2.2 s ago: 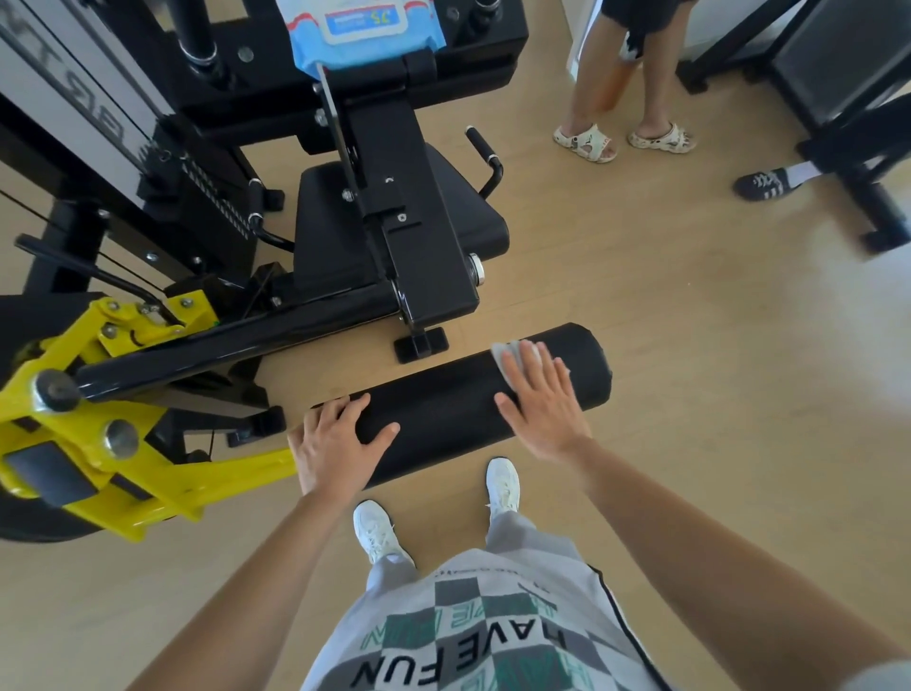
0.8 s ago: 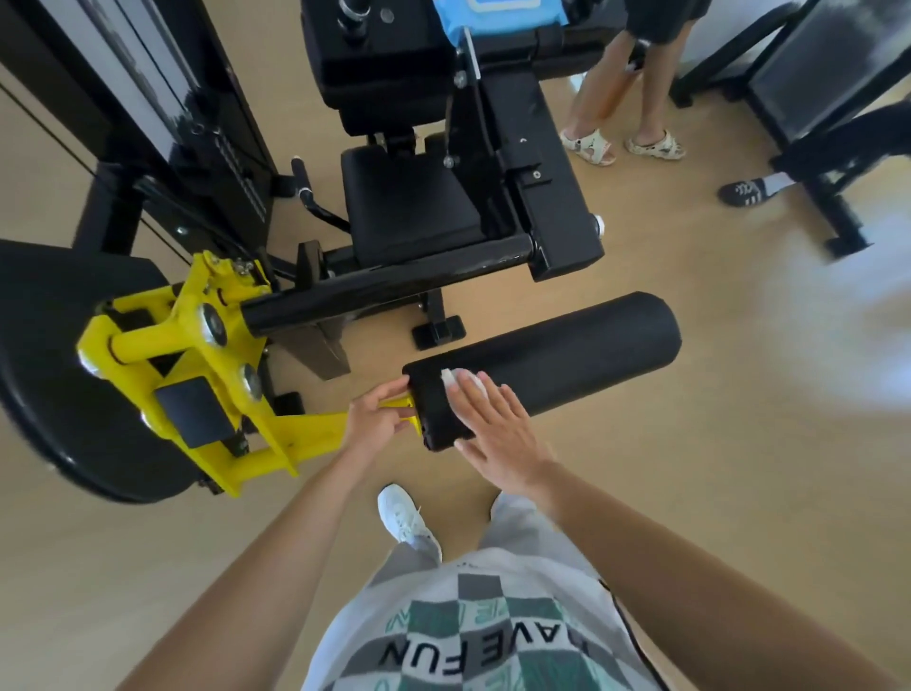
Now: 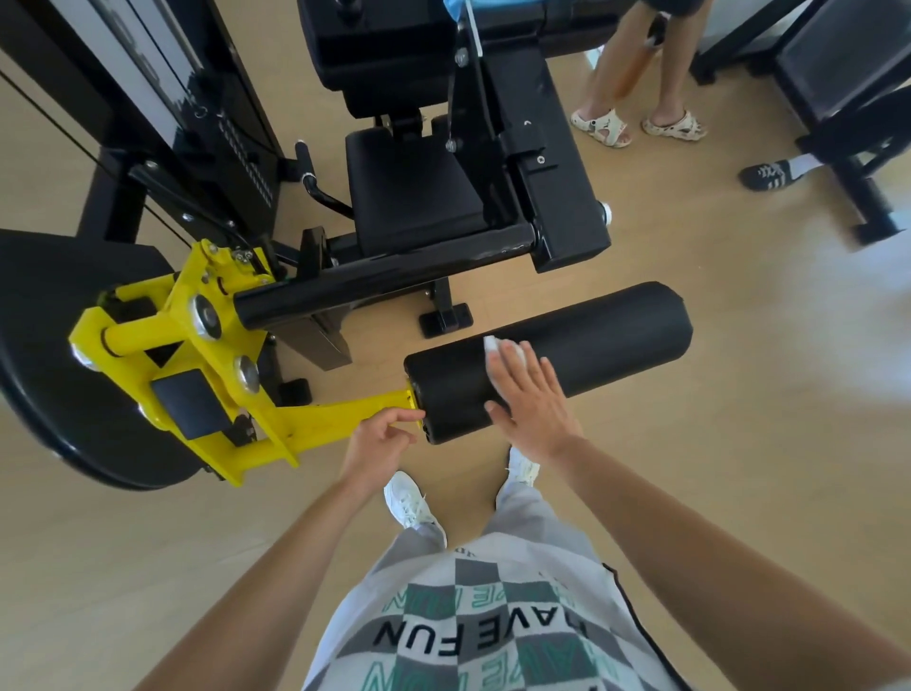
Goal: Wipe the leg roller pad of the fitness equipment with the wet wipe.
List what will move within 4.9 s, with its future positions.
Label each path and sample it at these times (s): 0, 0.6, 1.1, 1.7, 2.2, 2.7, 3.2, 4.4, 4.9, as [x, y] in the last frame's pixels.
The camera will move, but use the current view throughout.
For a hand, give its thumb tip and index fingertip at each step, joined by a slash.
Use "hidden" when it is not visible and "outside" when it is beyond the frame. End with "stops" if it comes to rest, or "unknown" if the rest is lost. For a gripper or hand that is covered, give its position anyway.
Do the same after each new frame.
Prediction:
white wet wipe: [500, 350] [478, 353] [430, 365] [433, 374] [552, 340] [583, 327] [568, 354] [597, 326] [659, 313]
left hand: [400, 437]/[424, 415] [410, 435]/[425, 418] [411, 422]/[416, 379] [412, 432]/[418, 396] [454, 393]/[444, 366] [487, 406]/[478, 369] [488, 406]/[477, 369] [496, 389]/[488, 364] [505, 385]/[489, 363]
right hand: [492, 401]/[494, 349] [473, 400]/[472, 353] [437, 403]/[423, 367] [442, 417]/[428, 377] [538, 388]/[546, 343] [599, 365]/[583, 331] [577, 355]/[575, 350] [605, 352]/[597, 307] [670, 353]/[667, 300]

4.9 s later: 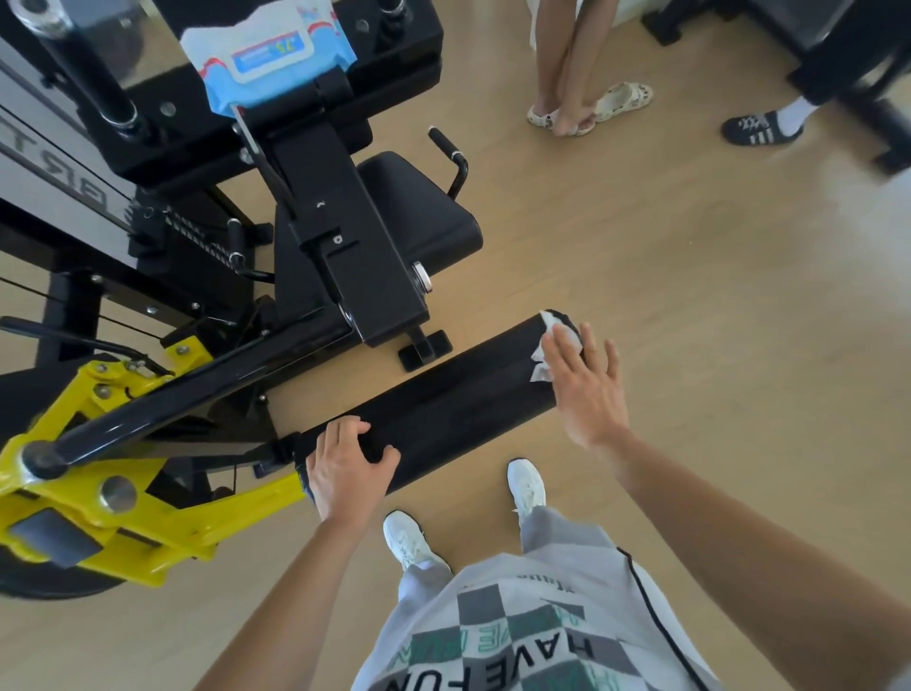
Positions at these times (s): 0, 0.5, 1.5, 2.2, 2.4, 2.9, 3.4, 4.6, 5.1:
white wet wipe: [552, 346] [503, 372] [552, 346] [554, 349] [515, 372] [548, 351] [527, 348] [485, 370] [464, 381]
left hand: [388, 455]/[368, 435] [394, 443]/[374, 408] [492, 410]/[463, 369] [480, 396]/[451, 362] [481, 396]/[451, 362] [460, 397]/[435, 366] [452, 395]/[422, 370] [349, 473]/[307, 456] [345, 491]/[306, 457]
right hand: [574, 386]/[555, 332] [525, 405]/[511, 355] [562, 355]/[562, 314] [562, 358]/[561, 326] [522, 399]/[512, 360] [556, 364]/[551, 325] [537, 371]/[518, 341] [482, 415]/[471, 367] [463, 412]/[458, 368]

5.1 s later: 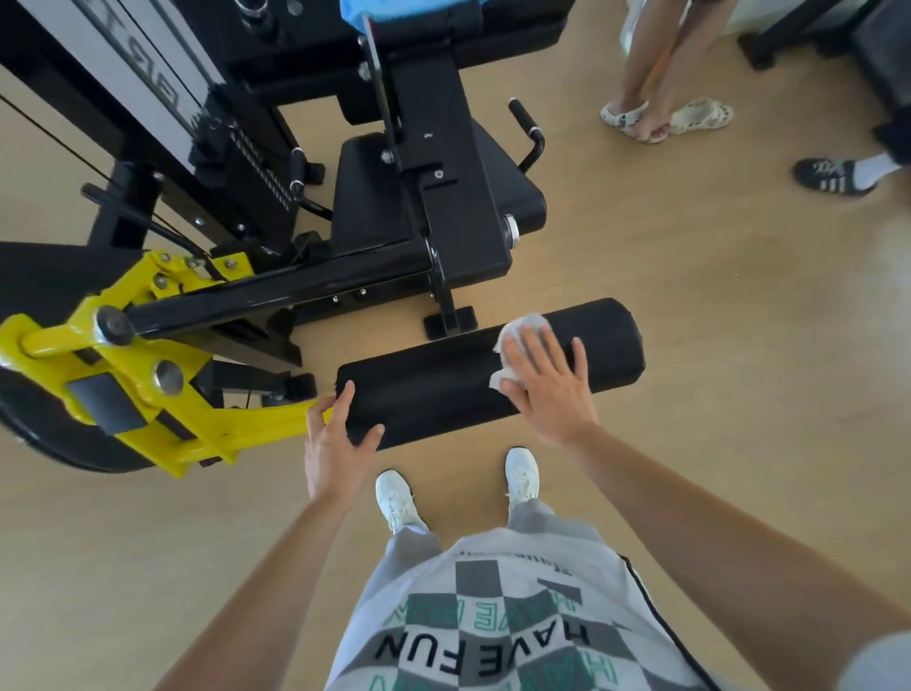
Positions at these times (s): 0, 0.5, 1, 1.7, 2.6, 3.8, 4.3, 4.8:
white wet wipe: [517, 346] [395, 381] [440, 356] [388, 362] [332, 400] [324, 412] [329, 393] [337, 438]
left hand: [379, 427]/[347, 386] [363, 445]/[347, 395] [365, 423]/[347, 393] [393, 396]/[392, 366] [322, 402]/[340, 407] [334, 429]/[344, 424] [329, 404]/[331, 392] [330, 448]/[336, 436]
right hand: [510, 376]/[512, 333] [404, 431]/[380, 388] [437, 393]/[429, 353] [468, 388]/[471, 349] [409, 465]/[387, 412] [385, 451]/[351, 377] [395, 440]/[371, 378] [389, 433]/[371, 353]

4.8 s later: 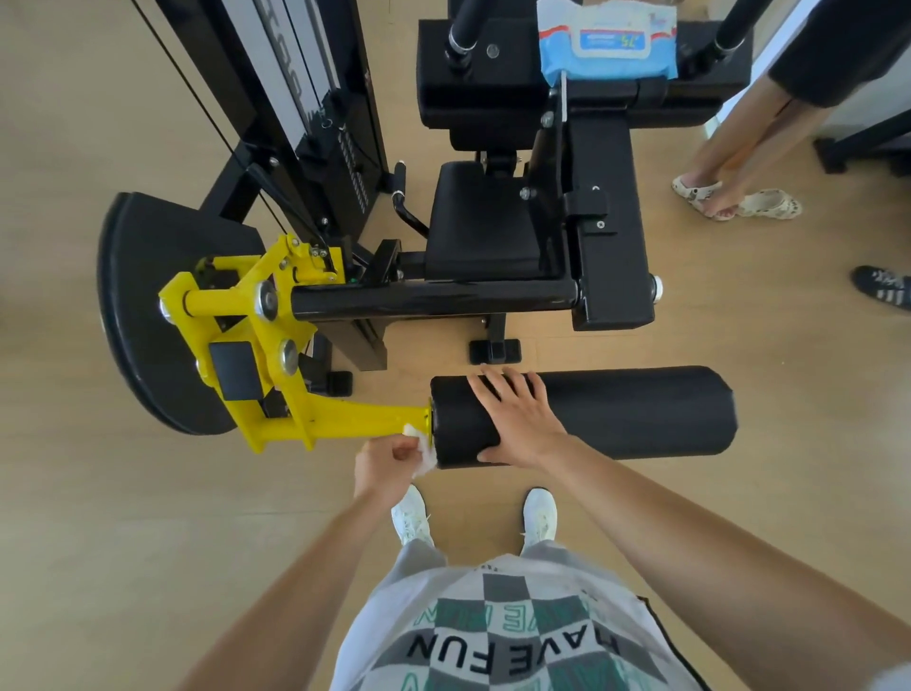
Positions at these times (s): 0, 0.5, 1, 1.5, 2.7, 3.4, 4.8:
white wet wipe: [421, 447] [425, 453] [418, 426] [420, 442] [420, 428] [431, 419] [433, 421]
left hand: [414, 455]/[421, 445] [420, 466]/[431, 459] [418, 440]/[423, 429] [410, 450]/[420, 452] [425, 448]/[422, 463] [431, 428]/[432, 425] [420, 432]/[420, 445]
right hand: [475, 454]/[473, 372] [480, 475]/[476, 390] [494, 467]/[481, 407] [482, 456]/[478, 373] [481, 479]/[470, 401] [478, 473]/[469, 400] [461, 431]/[472, 369]

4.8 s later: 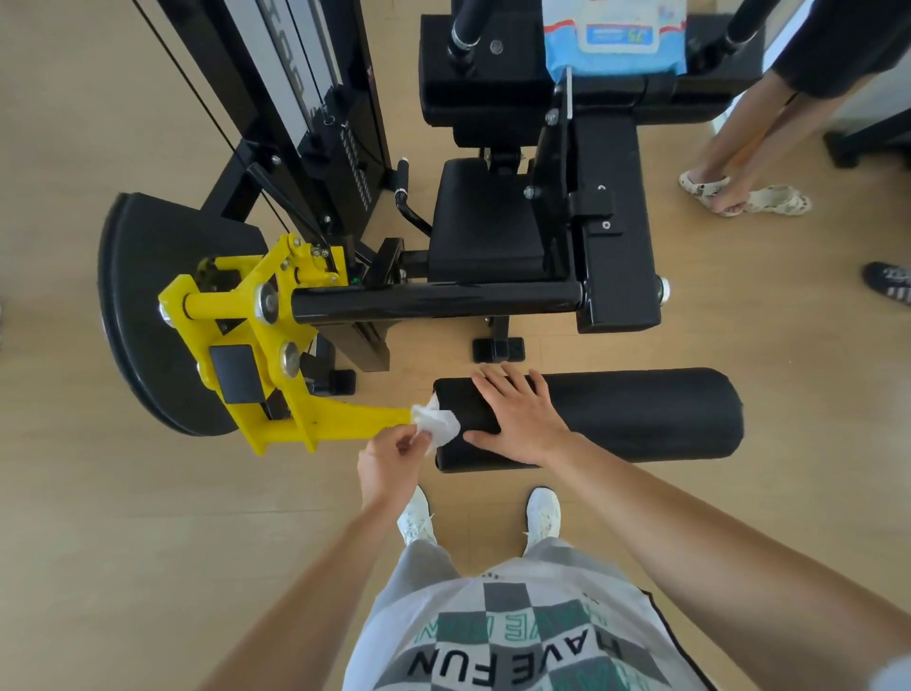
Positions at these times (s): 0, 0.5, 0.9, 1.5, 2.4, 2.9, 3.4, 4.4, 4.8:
white wet wipe: [436, 423] [439, 410] [434, 405] [435, 433] [431, 440] [438, 423] [423, 426] [755, 408] [757, 396]
black cylindrical leg roller pad: [588, 419] [588, 418] [590, 418] [593, 419] [598, 416] [596, 419] [598, 420] [619, 424] [592, 422]
left hand: [423, 435]/[423, 448] [424, 426]/[431, 428] [422, 412]/[425, 434] [430, 444]/[430, 465] [420, 450]/[423, 469] [428, 434]/[436, 433] [416, 432]/[418, 421] [697, 440]/[695, 411] [715, 453]/[700, 390]
right hand: [464, 434]/[475, 371] [473, 439]/[483, 376] [465, 446]/[461, 389] [475, 465]/[455, 384] [491, 461]/[466, 374] [489, 456]/[473, 380] [506, 457]/[494, 396] [749, 411]/[744, 409] [751, 402]/[762, 421]

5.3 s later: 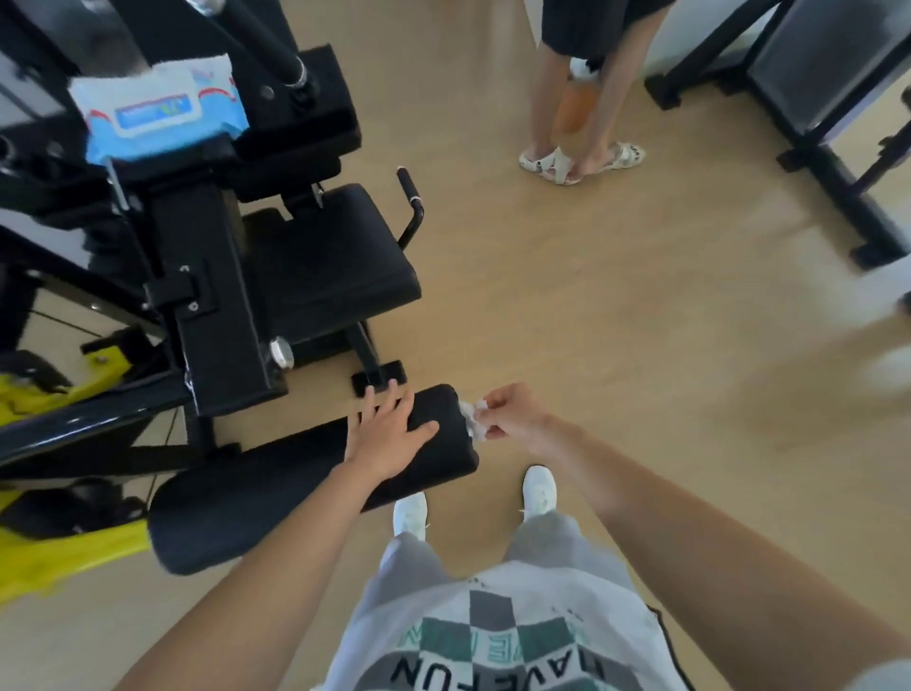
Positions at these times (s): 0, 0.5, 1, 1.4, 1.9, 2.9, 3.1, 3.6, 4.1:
white wet wipe: [473, 419] [474, 429] [482, 439] [478, 448] [474, 433] [484, 452] [491, 424] [495, 440] [491, 478]
left hand: [433, 418]/[408, 382] [435, 444]/[416, 416] [441, 452]/[423, 414] [442, 440]/[419, 397] [452, 470]/[432, 421] [455, 443]/[421, 389] [445, 437]/[428, 394] [451, 478]/[433, 415] [458, 467]/[428, 382]
right hand: [485, 424]/[493, 423] [476, 440]/[484, 457] [486, 443]/[482, 430] [484, 456]/[475, 454] [481, 444]/[468, 430] [498, 461]/[487, 454] [498, 432]/[486, 417] [502, 449]/[491, 442] [507, 479]/[517, 493]

